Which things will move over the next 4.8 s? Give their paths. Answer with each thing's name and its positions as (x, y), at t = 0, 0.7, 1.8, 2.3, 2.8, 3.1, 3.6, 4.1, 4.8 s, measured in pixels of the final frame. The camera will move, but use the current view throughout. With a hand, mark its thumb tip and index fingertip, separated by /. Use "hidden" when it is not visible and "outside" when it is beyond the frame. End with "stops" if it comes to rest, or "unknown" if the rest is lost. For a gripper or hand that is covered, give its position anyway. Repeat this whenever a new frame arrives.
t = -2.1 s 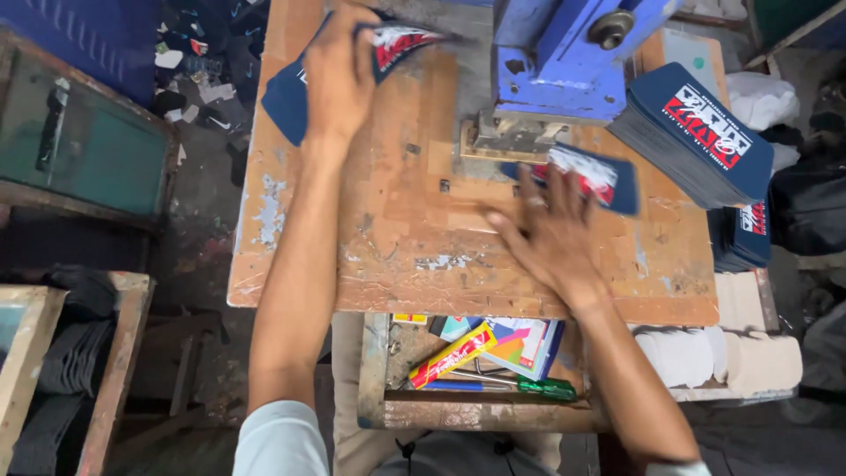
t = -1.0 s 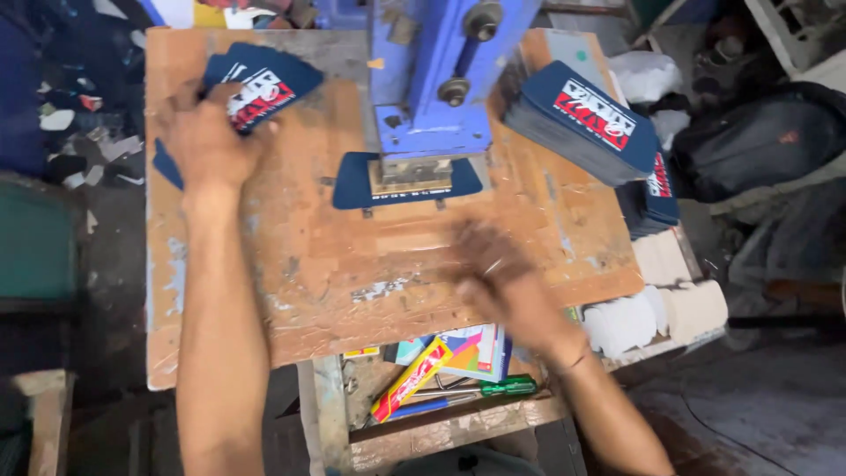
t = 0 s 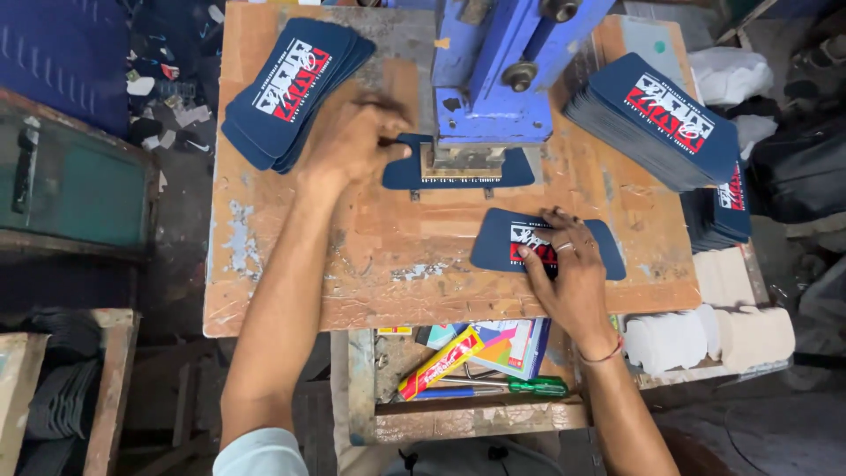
navy printed fabric panel: (459, 163) (372, 65) (320, 34) (289, 59) (284, 77) (284, 77) hidden hidden hidden
navy printed fabric panel: (547, 245) (563, 204) (449, 162) (449, 162) (452, 169) (463, 145) (317, 54) (326, 41) (313, 41)
navy printed fabric panel: (665, 114) (665, 114) (665, 114) (587, 198) (531, 252) (524, 245) (454, 165) stops
navy printed fabric panel: hidden hidden hidden (652, 119) (652, 119) (652, 119) (652, 119) (652, 119) (603, 183)
left hand: (406, 153)/(403, 130) (348, 70)/(353, 55) (251, 29)/(248, 18) (237, 42)/(215, 11) (406, 157)/(401, 138) (413, 124)/(414, 108) (262, 43)/(260, 32) (261, 34)/(258, 24) (246, 38)/(241, 23)
right hand: (522, 249)/(539, 232) (493, 247)/(527, 195) (476, 301)/(477, 252) (601, 224)/(593, 209) (509, 262)/(520, 250) (477, 320)/(493, 263) (403, 238)/(416, 181) (432, 290)/(435, 234) (603, 205)/(598, 185)

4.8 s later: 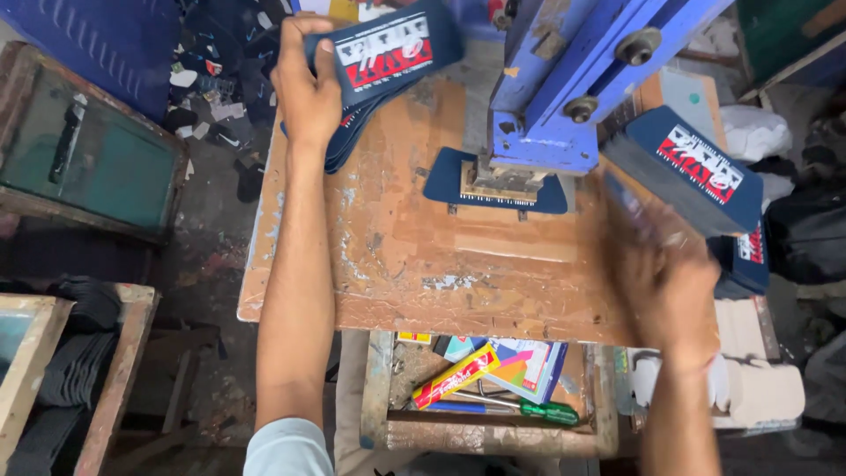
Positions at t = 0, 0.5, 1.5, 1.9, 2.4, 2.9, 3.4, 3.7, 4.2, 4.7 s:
navy printed fabric panel: (383, 53) (362, 78) hidden hidden hidden hidden hidden hidden hidden hidden
navy printed fabric panel: (496, 182) (497, 182) (359, 69) (373, 82) (366, 78) (366, 78) (366, 78) (366, 78) (366, 78) hidden
navy printed fabric panel: (644, 216) (573, 271) (592, 204) (534, 177) (501, 183) (496, 183) (496, 183) (496, 183) (498, 181) (419, 70)
navy printed fabric panel: (697, 164) (697, 164) (697, 164) (697, 164) (697, 164) (697, 164) (698, 154) (578, 269) (571, 272) (568, 202)
left hand: (324, 43)/(323, 30) (446, 162)/(447, 143) (320, 68)/(327, 50) (374, 90)/(358, 54) (434, 175)/(433, 144) (383, 117)/(357, 69) (378, 114)/(356, 72) (398, 100)/(379, 57) (451, 163)/(447, 147) (387, 74)/(395, 60)
right hand: (641, 236)/(638, 217) (537, 280)/(548, 259) (504, 250)/(536, 197) (462, 223)/(483, 188) (435, 239)/(453, 197) (486, 314)/(492, 265) (670, 185)/(702, 145) (559, 290)/(569, 265) (546, 286)/(560, 261) (503, 241)/(532, 194)

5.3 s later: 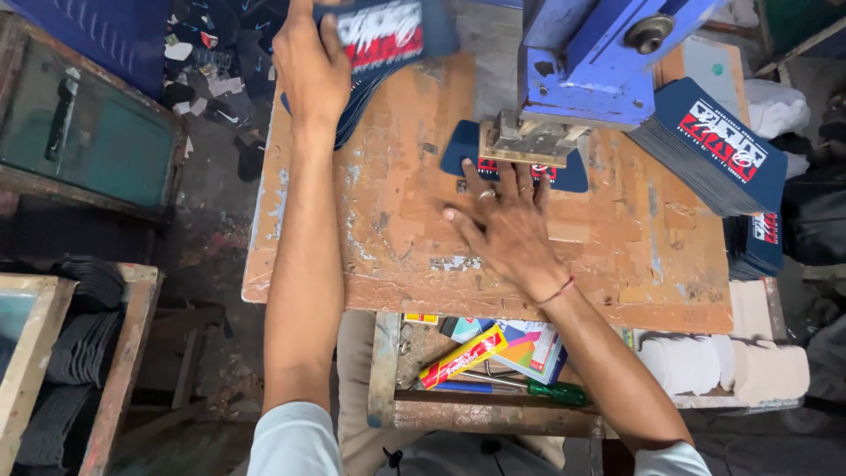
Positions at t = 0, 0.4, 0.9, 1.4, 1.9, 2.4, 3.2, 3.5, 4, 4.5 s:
navy printed fabric panel: (514, 157) (515, 157) (507, 161) (507, 161) (507, 161) (516, 155) (378, 42) stops
navy printed fabric panel: (720, 139) (720, 139) (720, 139) (687, 153) (586, 248) (583, 249) (624, 253) stops
left hand: (332, 16)/outside (450, 151)/(439, 56) (392, 88)/(366, 36) (388, 82)/(358, 32) (455, 119)/(452, 81) (469, 130)/(472, 106) (317, 19)/(324, 5) stops
right hand: (449, 216)/(468, 166) (452, 219)/(470, 171) (494, 290)/(501, 239) (679, 187)/(687, 149) (560, 263)/(576, 239) (549, 275)/(569, 242) (573, 278)/(598, 257) (591, 274)/(598, 280) stops

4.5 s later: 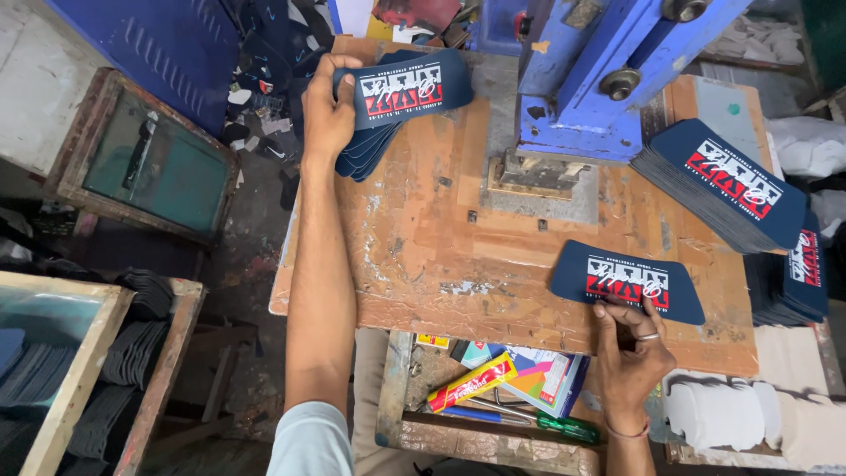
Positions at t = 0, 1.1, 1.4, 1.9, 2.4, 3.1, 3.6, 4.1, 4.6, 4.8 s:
navy printed fabric panel: (400, 90) (404, 90) (404, 90) (403, 90) (402, 90) (396, 89) (384, 86) stops
navy printed fabric panel: (627, 282) (630, 282) (630, 282) (630, 282) (630, 282) (625, 280) (544, 187) (531, 196) (524, 190) (524, 190)
left hand: (346, 74)/(354, 63) (348, 74)/(356, 61) (349, 73)/(355, 62) (349, 73)/(356, 63) (351, 74)/(356, 64) (341, 77)/(348, 62) (463, 149)/(458, 134) (466, 188)/(462, 160) (412, 122)/(387, 81) (412, 128)/(387, 82)
right hand: (602, 305)/(606, 307) (545, 234)/(547, 220) (547, 234)/(548, 221) (547, 233)/(547, 221) (552, 239)/(549, 219) (580, 302)/(591, 268) (483, 245)/(512, 200) (477, 258)/(494, 213) (509, 310)/(515, 263) (527, 328)/(533, 283)

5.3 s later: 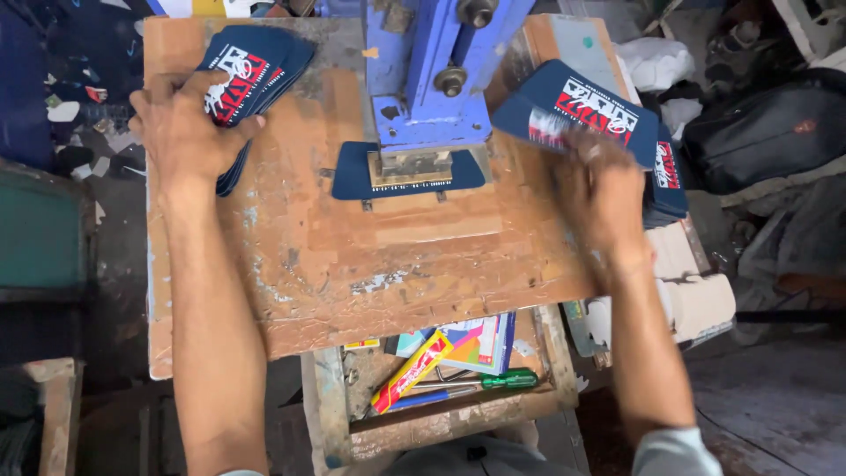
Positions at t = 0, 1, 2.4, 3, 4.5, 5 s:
navy printed fabric panel: (407, 171) (366, 117) (267, 93) (238, 93) hidden hidden
navy printed fabric panel: (558, 134) (517, 237) (417, 179) (413, 174) (253, 91) (231, 90)
navy printed fabric panel: (598, 108) (598, 108) (601, 118) (485, 248) (407, 178) (407, 178)
navy printed fabric panel: hidden hidden hidden (590, 122) (590, 122) (564, 173)
left hand: (260, 125)/(220, 77) (344, 117)/(348, 92) (289, 129)/(234, 89) (354, 168)/(355, 144) (290, 131)/(240, 77) (272, 124)/(218, 81)
right hand: (573, 159)/(571, 137) (467, 302)/(483, 243) (582, 148)/(628, 100) (469, 265)/(480, 237) (433, 318)/(428, 265) (563, 189)/(559, 166)

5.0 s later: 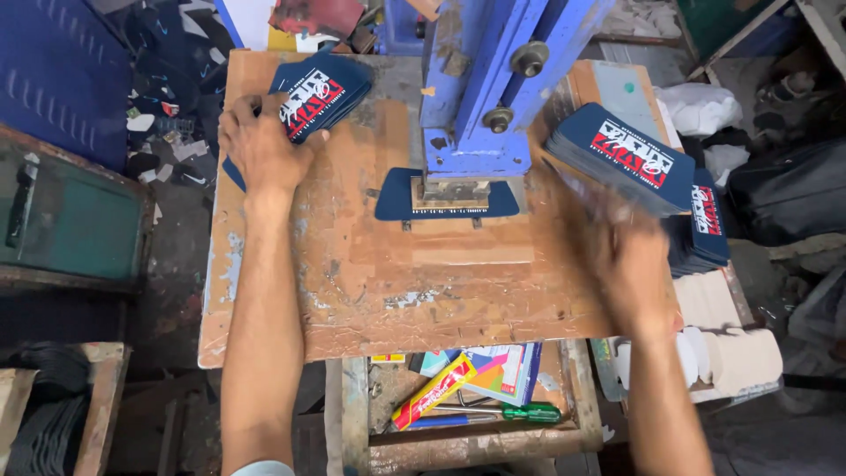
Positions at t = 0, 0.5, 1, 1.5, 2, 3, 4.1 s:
navy printed fabric panel: (447, 196) (448, 195) (422, 154) (321, 107) (340, 107) (316, 118) (316, 118)
navy printed fabric panel: (601, 201) (510, 266) (532, 256) (443, 191) (450, 192) (440, 191) (306, 92)
navy printed fabric panel: (631, 153) (631, 153) (631, 153) (631, 153) (631, 153) (517, 264) (438, 195)
left hand: (325, 138)/(282, 96) (400, 188)/(400, 163) (386, 141)/(393, 121) (384, 194)/(353, 97) (347, 139)/(322, 100) (394, 180)/(394, 157) (251, 80)/(251, 70)
right hand: (599, 217)/(596, 195) (491, 287)/(502, 258) (475, 323)/(493, 268) (403, 264)/(412, 212) (483, 295)/(485, 247) (491, 287)/(504, 260) (392, 264)/(400, 212)

